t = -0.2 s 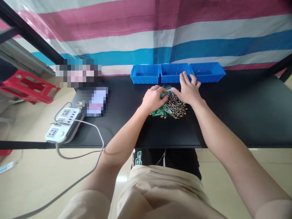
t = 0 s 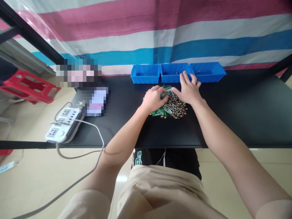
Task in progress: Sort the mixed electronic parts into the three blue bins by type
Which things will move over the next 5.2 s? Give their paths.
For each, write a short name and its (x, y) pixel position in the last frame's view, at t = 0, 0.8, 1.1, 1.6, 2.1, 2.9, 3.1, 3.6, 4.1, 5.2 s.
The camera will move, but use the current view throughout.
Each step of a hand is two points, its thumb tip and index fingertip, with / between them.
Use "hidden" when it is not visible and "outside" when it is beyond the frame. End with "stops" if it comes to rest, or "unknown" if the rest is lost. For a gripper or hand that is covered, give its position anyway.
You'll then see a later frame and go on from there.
thin metal pin with brass head: hidden hidden hidden hidden (170, 93) (169, 90) (177, 80) (200, 73) (199, 73) hidden
right hand: (172, 88)/(179, 73) (170, 97)/(170, 91) (170, 97)/(169, 92) (171, 96)/(172, 98) (171, 96)/(170, 96) (172, 90)/(171, 92) (181, 82)/(180, 83) (201, 76)/(200, 79) (202, 73)/(201, 78) (168, 96)/(166, 91)

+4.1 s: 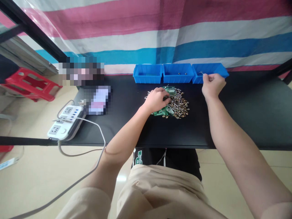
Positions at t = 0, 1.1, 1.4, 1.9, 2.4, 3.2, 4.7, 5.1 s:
thin metal pin with brass head: hidden hidden hidden (169, 92) (171, 91) (196, 73) hidden hidden
left hand: (169, 99)/(169, 97) (167, 98)/(168, 98) (168, 97)/(169, 97) (167, 95)/(167, 95) (169, 92)/(165, 94) (165, 93)/(164, 92) (165, 96)/(166, 95) (165, 97)/(166, 97)
right hand: (205, 74)/(204, 78) (170, 96)/(168, 91) (170, 97)/(168, 98) (169, 93)/(172, 97) (172, 92)/(172, 94) (199, 74)/(198, 74) (204, 76)/(202, 76) (204, 78)/(203, 75)

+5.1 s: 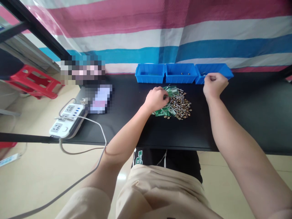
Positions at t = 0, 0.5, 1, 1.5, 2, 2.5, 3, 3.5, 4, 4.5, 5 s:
thin metal pin with brass head: hidden hidden hidden hidden hidden (173, 91) (172, 91) (173, 90) (205, 71) (207, 73) hidden
left hand: (167, 97)/(168, 97) (167, 98)/(169, 97) (167, 98)/(169, 96) (168, 98)/(168, 96) (167, 98)/(169, 97) (171, 94)/(171, 94) (171, 92)/(167, 95) (167, 93)/(168, 93) (166, 92)/(167, 92) (166, 95)/(166, 94) (168, 97)/(168, 96)
right hand: (208, 78)/(206, 75) (209, 78)/(207, 74) (181, 88)/(180, 87) (172, 98)/(170, 98) (172, 99)/(172, 100) (175, 91)/(176, 95) (175, 90)/(176, 95) (177, 90)/(177, 92) (211, 72)/(208, 74) (212, 77)/(211, 76) (200, 78)/(199, 79)

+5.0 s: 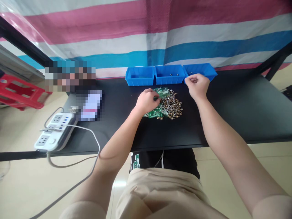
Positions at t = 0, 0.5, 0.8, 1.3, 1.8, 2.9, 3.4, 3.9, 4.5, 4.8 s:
thin metal pin with brass head: hidden hidden hidden (161, 95) (163, 93) (163, 92) (175, 79) (193, 74) hidden hidden
left hand: (159, 99)/(159, 98) (158, 100)/(160, 100) (158, 100)/(160, 100) (161, 99)/(162, 96) (162, 97)/(160, 97) (158, 94)/(158, 94) (158, 92)/(158, 89) (158, 96)/(158, 94) (160, 98)/(161, 97) (160, 98)/(161, 97)
right hand: (187, 78)/(187, 79) (163, 102)/(163, 100) (163, 101)/(166, 102) (163, 95)/(164, 98) (165, 92)/(166, 95) (165, 93)/(166, 94) (180, 81)/(180, 85) (195, 79)/(195, 81) (194, 76)/(194, 80) (180, 82)/(181, 84)

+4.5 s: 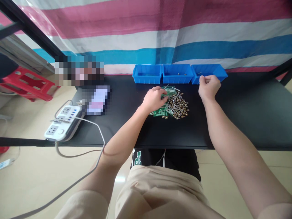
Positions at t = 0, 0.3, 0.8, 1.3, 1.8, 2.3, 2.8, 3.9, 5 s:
left hand: (167, 97)/(167, 95) (167, 97)/(167, 96) (167, 97)/(167, 96) (167, 98)/(167, 96) (167, 96)/(168, 93) (168, 93)/(167, 94) (164, 91)/(166, 94) (166, 93)/(166, 94) (167, 99)/(167, 97)
right hand: (202, 76)/(202, 80) (188, 81)/(188, 83) (170, 99)/(170, 95) (171, 98)/(171, 100) (172, 94)/(171, 97) (171, 91)/(170, 91) (170, 98)/(165, 92) (174, 88)/(181, 72) (169, 99)/(167, 96)

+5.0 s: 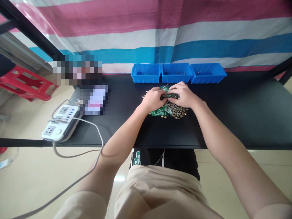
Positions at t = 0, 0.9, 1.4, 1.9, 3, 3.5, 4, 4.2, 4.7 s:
left hand: (166, 99)/(166, 97) (165, 98)/(166, 99) (164, 97)/(165, 97) (164, 91)/(164, 93) (166, 94)/(165, 92) (165, 94)/(165, 92) (166, 98)/(166, 98) stops
right hand: (168, 99)/(166, 95) (167, 99)/(167, 100) (168, 96)/(167, 97) (168, 94)/(165, 90) (172, 85)/(179, 71) (172, 86)/(179, 73) (167, 94)/(170, 89) (168, 101)/(169, 99) (169, 99)/(167, 101)

